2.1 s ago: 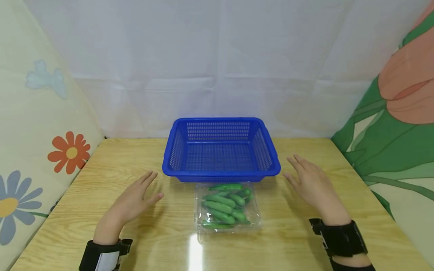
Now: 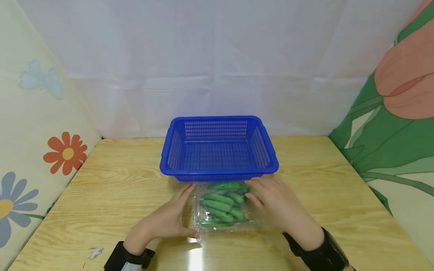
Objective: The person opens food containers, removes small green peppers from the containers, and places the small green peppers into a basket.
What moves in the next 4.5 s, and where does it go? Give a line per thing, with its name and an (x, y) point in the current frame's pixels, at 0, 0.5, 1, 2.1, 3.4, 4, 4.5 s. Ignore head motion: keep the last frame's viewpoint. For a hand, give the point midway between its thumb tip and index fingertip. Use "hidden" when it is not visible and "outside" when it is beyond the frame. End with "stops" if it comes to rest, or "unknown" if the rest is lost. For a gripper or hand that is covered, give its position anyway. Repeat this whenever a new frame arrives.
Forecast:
left hand: (205, 208) (209, 211) (213, 218) stops

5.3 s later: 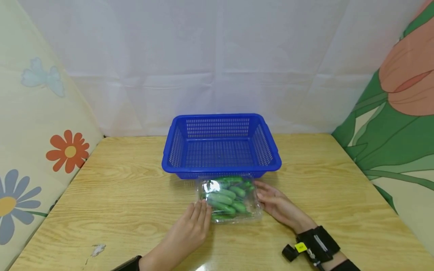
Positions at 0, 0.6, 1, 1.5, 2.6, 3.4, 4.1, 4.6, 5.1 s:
left hand: (217, 213) (217, 213) (215, 212) (227, 208) (260, 208) (265, 200) (268, 200) (268, 202) (270, 206)

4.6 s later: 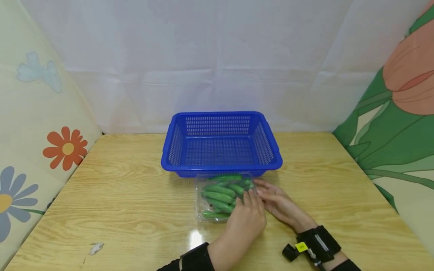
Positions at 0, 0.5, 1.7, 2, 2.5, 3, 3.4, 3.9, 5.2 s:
clear plastic clamshell container: (228, 198) (228, 197) (228, 197) (227, 197) (227, 197) (226, 197) (225, 199) (223, 203) (218, 206)
left hand: (268, 202) (270, 205) (272, 211) (272, 210) (272, 210) (266, 198) (255, 189) (236, 179) (223, 177)
right hand: (265, 187) (265, 187) (265, 186) (266, 185) (266, 186) (265, 187) (263, 193) (258, 195) (262, 228)

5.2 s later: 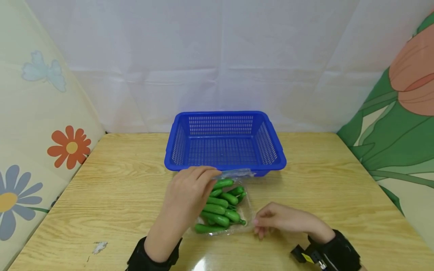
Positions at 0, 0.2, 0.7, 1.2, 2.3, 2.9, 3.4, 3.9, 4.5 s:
clear plastic clamshell container: (221, 206) (221, 208) (224, 217) (228, 222) (234, 221) (233, 221) (234, 215) (232, 210) (232, 207)
left hand: (227, 178) (226, 179) (225, 184) (217, 186) (188, 192) (178, 200) (177, 204) stops
right hand: (265, 229) (267, 226) (272, 217) (273, 208) (272, 192) (272, 192) (272, 187) stops

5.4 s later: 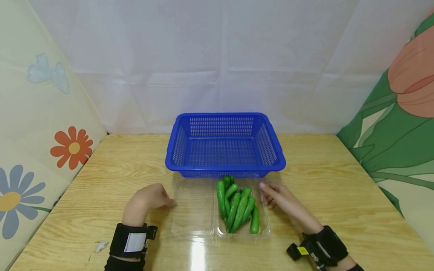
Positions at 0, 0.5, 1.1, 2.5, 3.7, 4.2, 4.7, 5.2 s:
bunch of small green peppers: (237, 209) (237, 209) (237, 209) (237, 209) (236, 212) (238, 217) stops
left hand: (181, 206) (198, 196) (218, 194) (229, 202) stops
right hand: (269, 188) (269, 189) (269, 190) (264, 196) (246, 218) (249, 222) (250, 223) (252, 219)

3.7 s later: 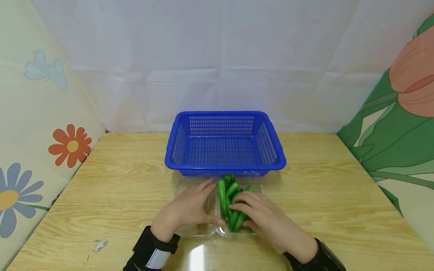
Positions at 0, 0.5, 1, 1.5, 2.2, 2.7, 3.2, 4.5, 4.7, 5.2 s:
bunch of small green peppers: (237, 212) (239, 217) (240, 219) (241, 217) (247, 207) (255, 193) (254, 174) (257, 158) (257, 159) (263, 163)
right hand: (246, 217) (249, 221) (250, 222) (252, 218) (258, 208) (267, 195) (265, 176) (265, 160) stops

